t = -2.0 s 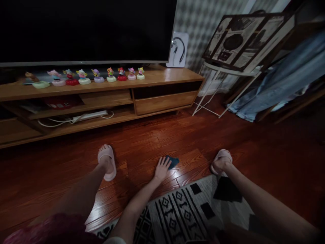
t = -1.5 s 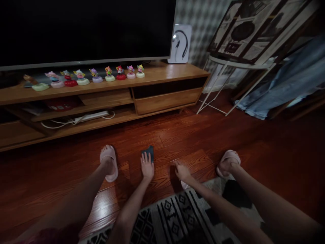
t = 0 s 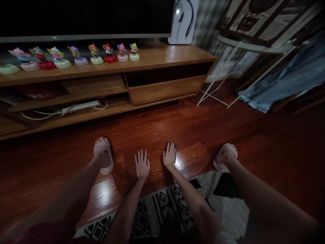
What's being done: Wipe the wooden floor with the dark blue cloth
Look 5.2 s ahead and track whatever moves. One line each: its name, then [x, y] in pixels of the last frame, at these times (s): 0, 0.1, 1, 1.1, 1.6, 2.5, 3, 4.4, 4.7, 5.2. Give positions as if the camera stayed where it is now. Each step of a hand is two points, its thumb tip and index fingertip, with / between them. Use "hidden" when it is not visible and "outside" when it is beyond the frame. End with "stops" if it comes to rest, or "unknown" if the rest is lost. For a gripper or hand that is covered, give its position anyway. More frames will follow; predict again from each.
dark blue cloth: [172, 150] [172, 151] [174, 140] [175, 141] [174, 142] [187, 140] hidden [162, 144] [158, 164] [155, 158]
right hand: [165, 150]/[170, 143] [164, 151]/[170, 143] [174, 147]/[171, 138] [176, 148]/[171, 138] [179, 149]/[170, 139] [188, 145]/[184, 135] unknown

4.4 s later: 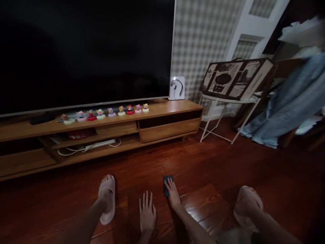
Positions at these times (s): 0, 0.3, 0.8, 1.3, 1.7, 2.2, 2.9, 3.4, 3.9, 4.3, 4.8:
dark blue cloth: [168, 185] [164, 215] [161, 205] [205, 193] [166, 202] [205, 189] [186, 190] [186, 187] [194, 176] [187, 170] [156, 168]
right hand: [171, 194]/[163, 182] [169, 226]/[157, 212] [164, 215]/[156, 200] [204, 200]/[197, 187] [168, 212]/[162, 196] [207, 197]/[199, 184] [191, 198]/[183, 188] [187, 198]/[183, 183] [195, 183]/[192, 173] [182, 174]/[185, 165] [159, 175]/[153, 167]

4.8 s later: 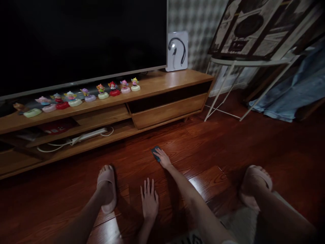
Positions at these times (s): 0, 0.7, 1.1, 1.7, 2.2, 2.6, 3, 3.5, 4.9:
dark blue cloth: [157, 153] [227, 172] [169, 188] [226, 184] [185, 182] [184, 181] [182, 181] [160, 191] [125, 162]
left hand: [153, 192]/[152, 180] [153, 192]/[152, 180] [153, 191]/[152, 179] [153, 191]/[152, 179] [153, 190]/[152, 179] [155, 196]/[153, 186] [147, 218]/[147, 201] [140, 196]/[137, 188] [108, 181]/[107, 172]
right hand: [160, 159]/[153, 153] [221, 173]/[224, 166] [170, 198]/[165, 182] [222, 192]/[222, 178] [182, 192]/[180, 178] [182, 190]/[181, 175] [178, 189]/[181, 175] [163, 200]/[155, 184] [127, 167]/[122, 160]

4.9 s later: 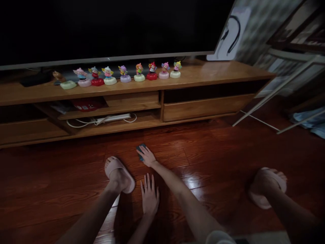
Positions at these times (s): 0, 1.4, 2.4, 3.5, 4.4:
dark blue cloth: [142, 152] [181, 187] [175, 190] [170, 196] [203, 171]
left hand: [124, 166]/[124, 158] [127, 164]/[127, 157] [125, 175]/[118, 159] [155, 194]/[153, 182] [155, 194]/[153, 182]
right hand: [143, 157]/[140, 149] [184, 193]/[177, 180] [172, 194]/[167, 181] [172, 206]/[164, 187] [203, 173]/[204, 164]

